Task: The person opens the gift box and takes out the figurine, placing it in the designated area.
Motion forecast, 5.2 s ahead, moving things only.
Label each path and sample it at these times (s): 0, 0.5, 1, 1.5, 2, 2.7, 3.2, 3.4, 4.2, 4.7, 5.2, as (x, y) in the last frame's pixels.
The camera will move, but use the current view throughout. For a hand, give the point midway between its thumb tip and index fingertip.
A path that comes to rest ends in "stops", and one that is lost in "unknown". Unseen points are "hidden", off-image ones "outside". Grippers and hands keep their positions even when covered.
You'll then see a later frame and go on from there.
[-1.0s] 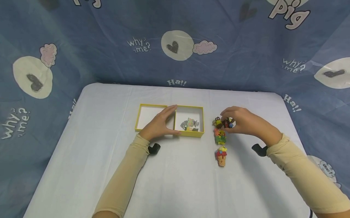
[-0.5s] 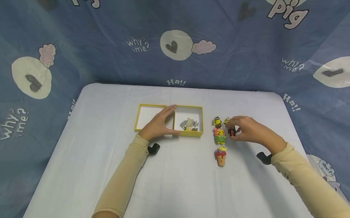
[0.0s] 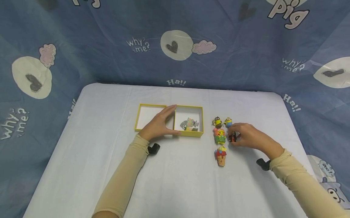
right hand: (224, 140) (223, 139) (224, 139) (224, 139) (224, 140) (221, 132) (205, 123) (199, 121) (186, 125) stops

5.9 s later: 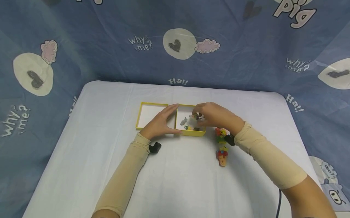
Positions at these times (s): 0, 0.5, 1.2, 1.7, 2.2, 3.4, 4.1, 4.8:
cream and gray cat figurine: (197, 117) (213, 116) (234, 134) (239, 147) (238, 154) (237, 155) stops
right hand: (190, 121) (204, 120) (225, 135) (231, 150) (230, 156) (229, 158) (229, 154) (211, 131)

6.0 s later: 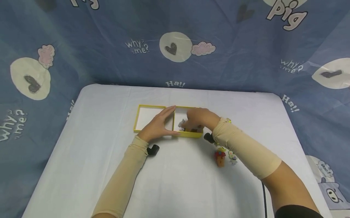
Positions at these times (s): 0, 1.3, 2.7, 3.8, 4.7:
brown-haired figurine in yellow: (190, 130) (186, 123) (242, 120) (241, 125) (240, 124)
right hand: (182, 127) (181, 125) (230, 122) (233, 126) (230, 124)

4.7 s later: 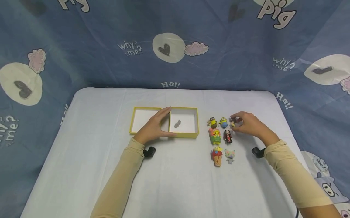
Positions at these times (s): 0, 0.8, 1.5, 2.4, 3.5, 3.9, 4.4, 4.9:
tiny gray figurine: (178, 124) (178, 124) (178, 124) (177, 122) (220, 121) (233, 128) (237, 137) (237, 137)
right hand: (225, 123) (220, 111) (174, 122) (173, 122) (214, 122) (228, 129) (231, 136) (230, 136)

